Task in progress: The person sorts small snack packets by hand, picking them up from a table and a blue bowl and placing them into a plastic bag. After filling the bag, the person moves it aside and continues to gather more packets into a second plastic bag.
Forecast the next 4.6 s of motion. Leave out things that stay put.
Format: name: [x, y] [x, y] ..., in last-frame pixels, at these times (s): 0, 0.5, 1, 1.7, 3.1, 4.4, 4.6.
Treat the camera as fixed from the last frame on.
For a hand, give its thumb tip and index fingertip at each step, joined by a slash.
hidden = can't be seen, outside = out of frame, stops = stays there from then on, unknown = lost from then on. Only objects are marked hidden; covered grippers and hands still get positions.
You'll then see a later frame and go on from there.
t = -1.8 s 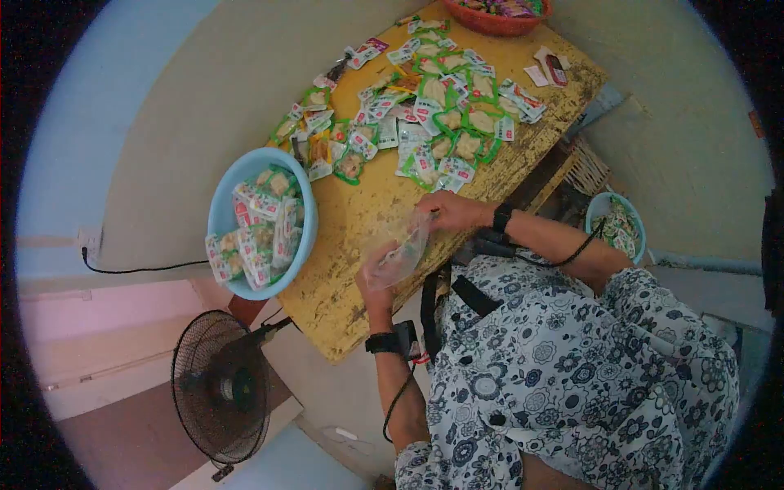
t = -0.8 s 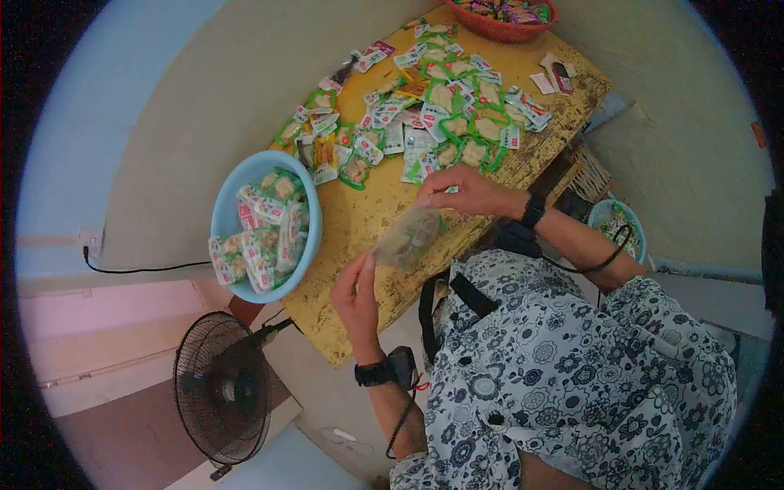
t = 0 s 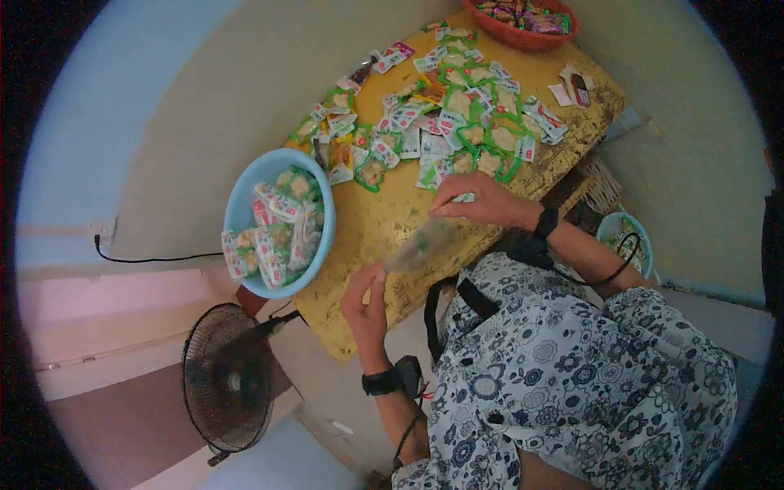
clear plastic bag of snack packets: [420, 246] [433, 241] [421, 245] [420, 244] [417, 249] [403, 239] [405, 235]
left hand: [382, 279]/[380, 271] [421, 238]/[414, 230] [377, 274]/[372, 267] [387, 270]/[382, 268] [381, 276]/[376, 275] [391, 266]/[397, 261] [393, 264]/[386, 254]
right hand: [443, 215]/[439, 214] [435, 224]/[429, 220] [437, 218]/[434, 215] [438, 235]/[429, 216] [435, 220]/[436, 216] [432, 224]/[432, 234] [431, 224]/[439, 229]

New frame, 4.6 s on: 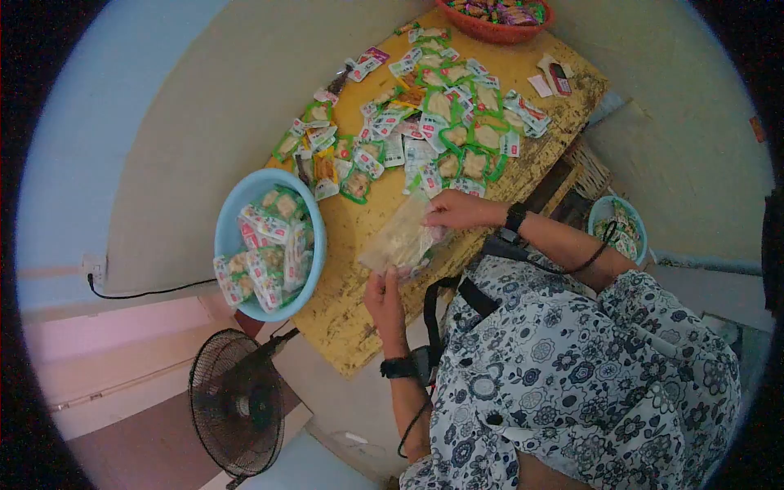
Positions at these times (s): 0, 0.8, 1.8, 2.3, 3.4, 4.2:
clear plastic bag of snack packets: [403, 239] [429, 241] [210, 265] [212, 249] [227, 245] [227, 245]
left hand: [394, 269]/[386, 260] [429, 258]/[418, 239] [204, 279]/[215, 275] [193, 246]/[195, 252] [300, 311]/[292, 302] [405, 260]/[404, 251]
right hand: [428, 225]/[436, 229] [426, 221]/[436, 213] [492, 226]/[498, 228] [508, 244]/[519, 246] [492, 280]/[472, 275] [473, 221]/[458, 189]

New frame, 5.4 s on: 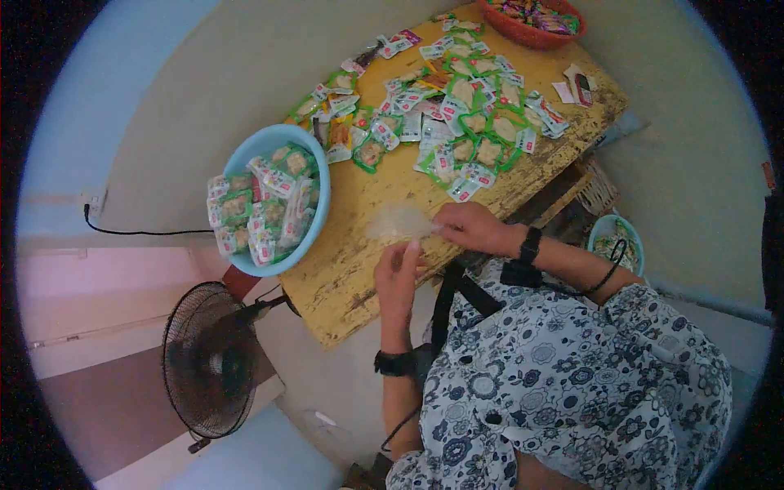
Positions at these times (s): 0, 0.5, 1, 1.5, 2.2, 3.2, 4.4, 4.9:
clear plastic bag: [402, 225] [405, 229] [391, 259] [404, 244] [404, 243] [404, 243] [387, 230] [397, 239]
green and white snack packet: hidden hidden hidden hidden hidden hidden [430, 219] [405, 237]
left hand: [415, 245]/[415, 246] [411, 247]/[409, 255] [396, 248]/[400, 253] [411, 239]/[410, 244] [413, 245]/[412, 249] [411, 245]/[409, 246] [418, 243]/[419, 243] [442, 239]/[439, 240]
right hand: [438, 233]/[440, 227] [439, 213]/[425, 209] [387, 264]/[385, 269] [460, 188]/[459, 185] [478, 168]/[491, 156] [499, 272]/[482, 271] [431, 217]/[432, 216] [439, 243]/[439, 239]

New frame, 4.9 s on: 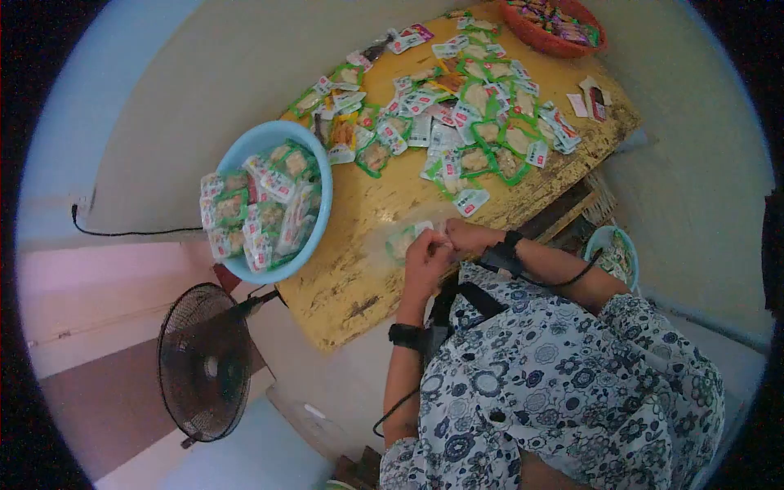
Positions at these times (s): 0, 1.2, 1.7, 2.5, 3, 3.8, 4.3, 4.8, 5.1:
clear plastic bag: [402, 241] [412, 244] [411, 244] [408, 244] [408, 241] [400, 243] [392, 245] [387, 252] [400, 242]
green and white snack packet: [408, 239] [396, 249] [393, 248] [390, 252] [391, 248] [386, 251] [383, 253] [381, 260] [384, 261]
green and white snack packet: [508, 163] [508, 163] [507, 167] [482, 205] [472, 200] [477, 206] [452, 222] [437, 232] [412, 230]
left hand: [448, 245]/[446, 245] [433, 247]/[431, 249] [430, 250]/[429, 252] [427, 247]/[426, 249] [430, 246]/[429, 246] [429, 247]/[428, 249] [438, 242]/[431, 242] [439, 240]/[433, 240] [445, 237]/[438, 238]
right hand: [442, 247]/[441, 242] [501, 186]/[502, 182] [505, 186]/[505, 158] [477, 197]/[473, 186] [489, 217]/[496, 190] [484, 208]/[486, 196] [459, 226]/[458, 217] [447, 237]/[444, 231] [430, 220]/[431, 223]

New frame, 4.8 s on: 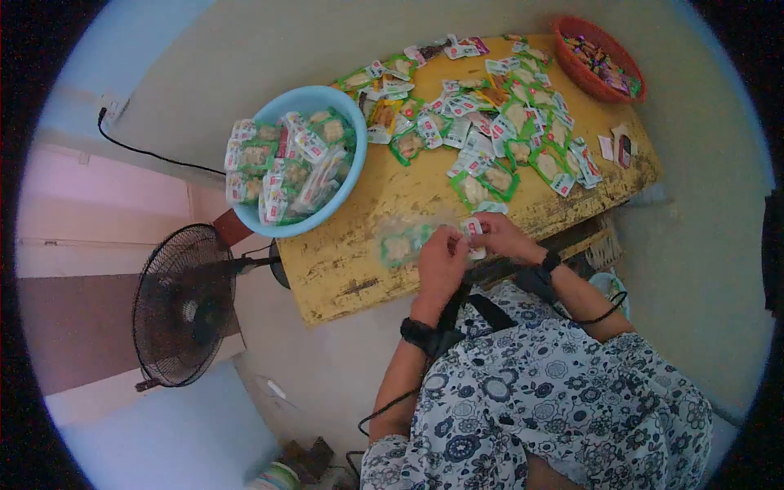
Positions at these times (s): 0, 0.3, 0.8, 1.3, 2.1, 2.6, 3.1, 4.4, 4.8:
clear plastic bag: [409, 241] [419, 236] [421, 221] [418, 224] [419, 219] [417, 220] [419, 222] [413, 229] [415, 230]
green and white snack packet: [458, 234] [429, 227] [415, 213] [409, 211] [399, 212] [402, 209] [406, 211] hidden hidden
green and white snack packet: [495, 176] [495, 176] [495, 176] [495, 176] [495, 176] [495, 183] [513, 203] [426, 226] hidden
left hand: [464, 241]/[457, 240] [470, 240]/[463, 239] [402, 249]/[382, 232] [400, 257]/[383, 227] [435, 248]/[420, 219] [430, 248]/[421, 220] [460, 234]/[432, 213] [461, 240]/[456, 237] [395, 247]/[375, 236]
right hand: [469, 240]/[466, 234] [450, 221]/[450, 225] [441, 217]/[433, 201] [437, 207]/[428, 198] [460, 216]/[457, 210] [495, 190]/[501, 158] [516, 198]/[515, 187] [440, 228]/[440, 238] [431, 242]/[437, 245]

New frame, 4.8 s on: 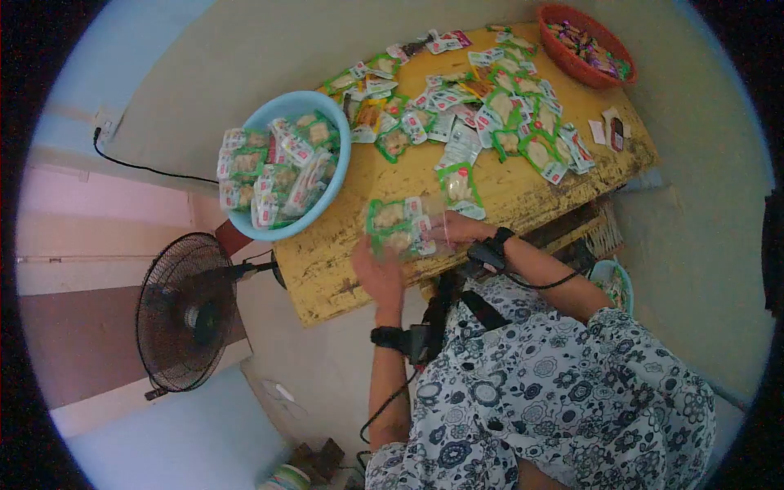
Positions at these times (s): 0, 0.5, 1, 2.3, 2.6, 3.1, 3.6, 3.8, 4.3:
green and white snack packet: [507, 142] [507, 142] [507, 142] [508, 141] [518, 145] [482, 213] [436, 217] [419, 216] [407, 214]
left hand: [386, 246]/[365, 236] [386, 250]/[362, 246] [395, 252]/[370, 242] [376, 254]/[350, 241] [408, 247]/[385, 230] [449, 241]/[438, 242] [442, 238]/[436, 242] [446, 238]/[439, 237] [435, 232]/[421, 221]
right hand: [422, 238]/[429, 240] [415, 247]/[421, 246] [450, 221]/[450, 224] [530, 143]/[528, 131] [519, 150]/[523, 136] [493, 215]/[491, 206] [446, 221]/[439, 212] [432, 222]/[422, 213] [416, 220]/[418, 218]

